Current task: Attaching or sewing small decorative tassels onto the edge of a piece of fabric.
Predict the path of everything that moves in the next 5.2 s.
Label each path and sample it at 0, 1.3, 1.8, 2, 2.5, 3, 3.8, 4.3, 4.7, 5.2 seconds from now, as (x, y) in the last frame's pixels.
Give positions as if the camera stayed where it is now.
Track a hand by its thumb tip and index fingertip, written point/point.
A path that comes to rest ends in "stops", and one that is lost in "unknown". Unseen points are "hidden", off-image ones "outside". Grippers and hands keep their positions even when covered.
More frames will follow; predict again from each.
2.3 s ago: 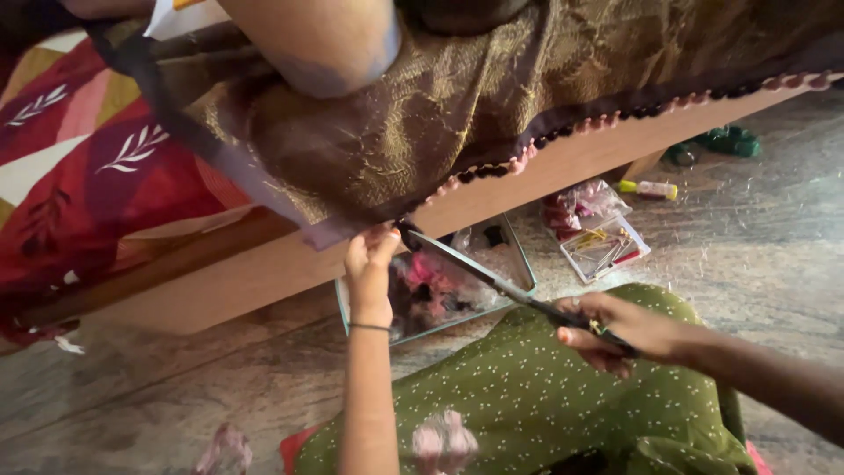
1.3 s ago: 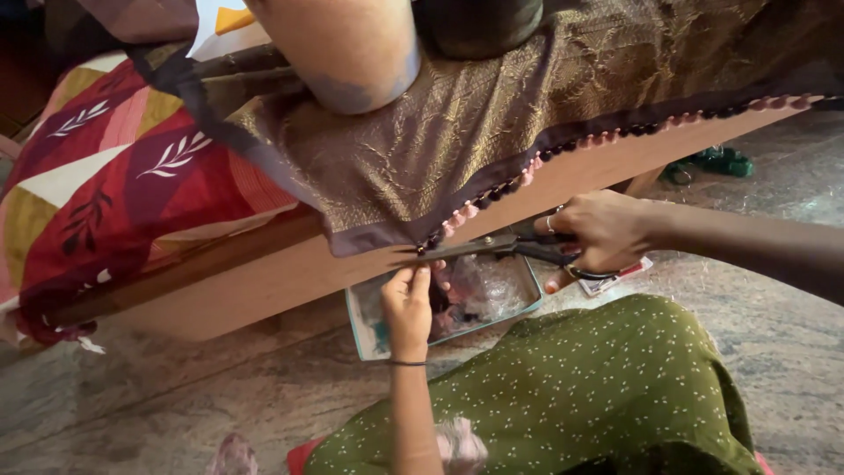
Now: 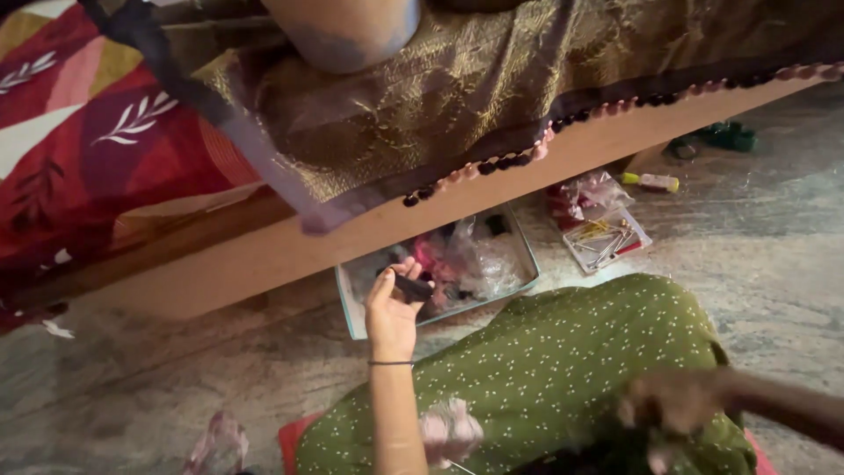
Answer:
black thread bundle: (411, 286) (564, 302) hidden hidden hidden hidden hidden hidden hidden hidden
brown and gold saree with tassels: (475, 92) (483, 97) (518, 96) (505, 97) (501, 100) (502, 100) (509, 104) stops
left hand: (389, 274)/(400, 268) (399, 226)/(398, 217) (383, 250)/(385, 263) (380, 257)/(385, 264) (371, 258)/(381, 261) (370, 257)/(378, 268) (374, 258)/(376, 274) (374, 257)/(375, 281) (373, 257)/(375, 281) (374, 255)/(373, 273)
right hand: (647, 453)/(649, 439) (576, 293)/(564, 289) (426, 280)/(413, 268) (411, 269)/(404, 269) (399, 273)/(393, 273) (400, 271)/(395, 273) (387, 266)/(401, 229) (408, 279)/(409, 271) (405, 282)/(407, 272) (384, 262)/(393, 230)

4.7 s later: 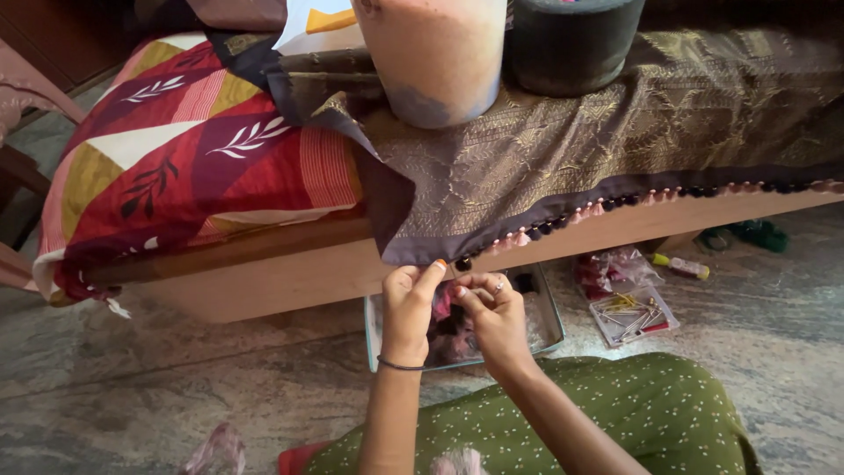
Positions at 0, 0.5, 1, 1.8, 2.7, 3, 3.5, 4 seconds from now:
black thread bundle: hidden hidden hidden hidden hidden hidden (464, 260) (461, 240)
brown and gold saree with tassels: (575, 146) (583, 144) (593, 141) (587, 136) (586, 127) (556, 134) (566, 134) (593, 138)
left hand: (438, 264)/(437, 285) (442, 261)/(437, 278) (439, 241)/(450, 283) (456, 265)/(467, 263) (409, 268)/(415, 258) (361, 250)/(367, 242) (434, 269)/(446, 255) (456, 274)/(464, 262)
right hand: (460, 292)/(463, 284) (455, 267)/(467, 240) (461, 276)/(460, 275) (460, 246)/(459, 239) (453, 225)/(450, 218) (449, 228)/(446, 230) (478, 197)/(472, 195) (473, 178)/(472, 177)

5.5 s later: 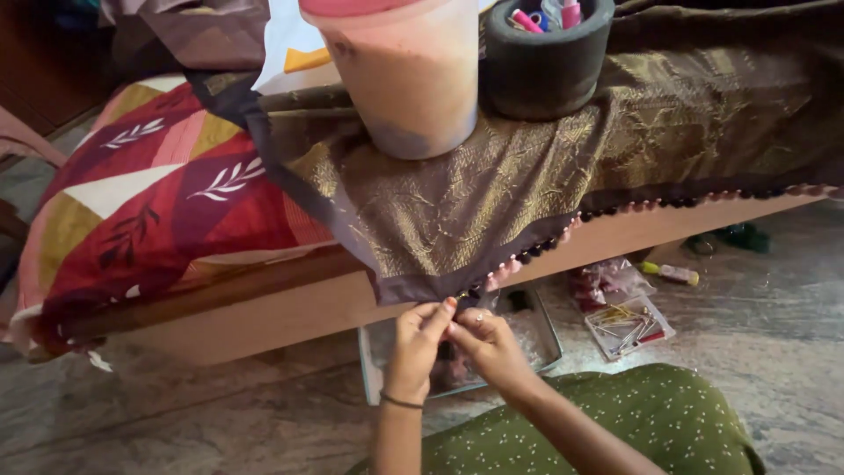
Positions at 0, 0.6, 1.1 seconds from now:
black thread bundle: (451, 330) (459, 327) (456, 313)
brown and gold saree with tassels: (561, 161) (574, 170) (594, 159)
right hand: (449, 328)/(443, 323) (458, 327)/(455, 340) (487, 164)/(521, 114)

